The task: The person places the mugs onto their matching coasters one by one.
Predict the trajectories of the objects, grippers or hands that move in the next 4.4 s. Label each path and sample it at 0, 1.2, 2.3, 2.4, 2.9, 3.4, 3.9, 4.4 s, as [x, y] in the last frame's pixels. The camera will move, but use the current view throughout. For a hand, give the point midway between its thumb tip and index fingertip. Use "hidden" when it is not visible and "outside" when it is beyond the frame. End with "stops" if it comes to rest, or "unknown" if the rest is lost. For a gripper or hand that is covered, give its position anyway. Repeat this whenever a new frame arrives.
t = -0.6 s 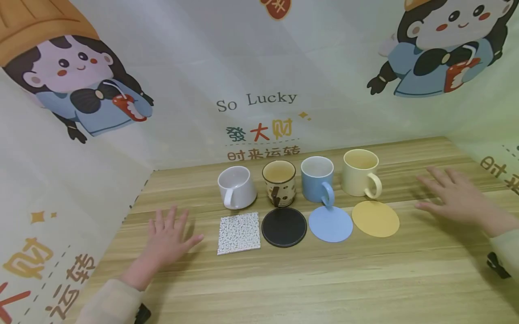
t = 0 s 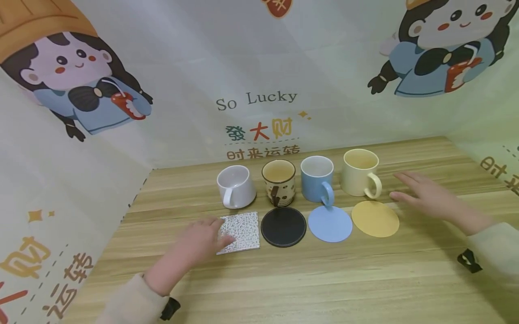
pale yellow mug: [360, 172] [360, 172] [360, 172] [361, 172] [360, 171] [368, 168] [373, 180] [379, 192]
left hand: [225, 222] [312, 245] [317, 247] [316, 247] unknown
right hand: [377, 182] [353, 181] [361, 181] [361, 181] [364, 180] [371, 181] [379, 193] [389, 205]

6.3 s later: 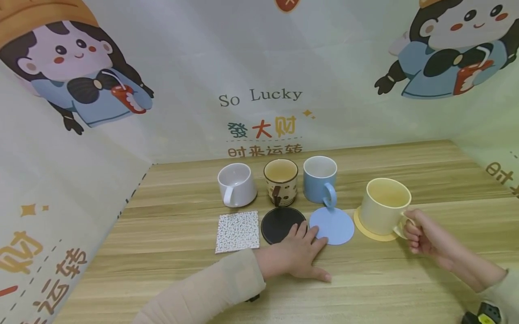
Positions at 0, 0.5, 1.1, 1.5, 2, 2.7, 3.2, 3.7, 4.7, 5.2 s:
blue mug: [319, 179] [319, 179] [319, 179] [319, 179] [319, 179] [319, 179] [320, 180] [317, 178] [324, 188] [325, 196]
right hand: [395, 218] [390, 214] [380, 191] [332, 199] [323, 190] [317, 191] [320, 192] [320, 191] [328, 199] [332, 208]

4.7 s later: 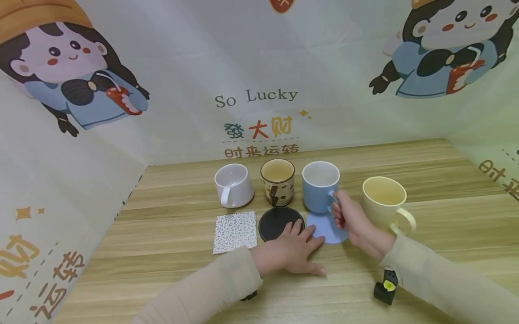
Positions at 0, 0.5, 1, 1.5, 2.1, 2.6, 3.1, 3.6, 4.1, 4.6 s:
blue mug: [320, 187] [322, 195] [328, 201] [330, 205] [330, 208] stops
right hand: [325, 198] [329, 208] [336, 212] [339, 216] [339, 219] [339, 222] [333, 223] [341, 214] [308, 249] [291, 253]

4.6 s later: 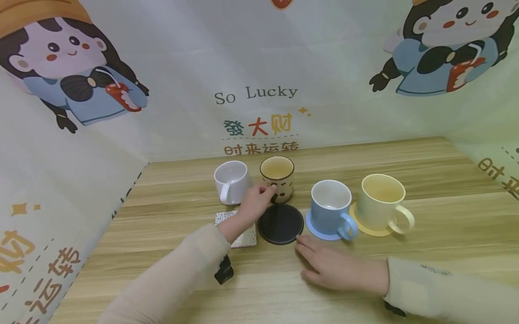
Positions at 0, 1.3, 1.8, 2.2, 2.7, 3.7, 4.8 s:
beige mug with brown pattern: [277, 179] [278, 179] [275, 179] [272, 177] [271, 189] [278, 201] [281, 206]
left hand: [266, 190] [272, 188] [266, 181] [262, 182] [259, 196] [262, 208] [265, 215]
right hand: [290, 250] [284, 250] [284, 249] [284, 249] [283, 247] stops

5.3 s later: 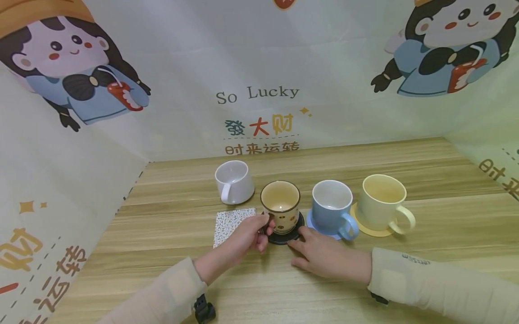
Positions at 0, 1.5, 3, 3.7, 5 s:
left hand: [266, 218] [217, 192] [228, 192] [229, 192] [221, 195]
right hand: [281, 245] [257, 258] [240, 255] stops

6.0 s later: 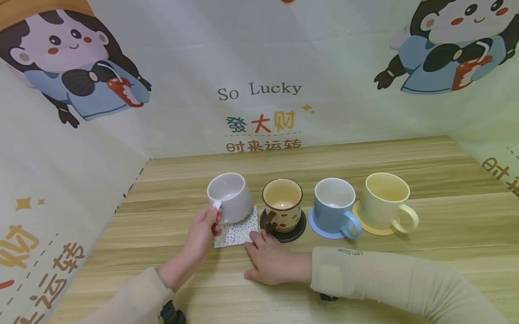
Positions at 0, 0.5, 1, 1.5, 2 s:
white mug: [230, 197] [231, 203] [231, 207] stops
left hand: [218, 207] [217, 213] [217, 217] [216, 221] [216, 223]

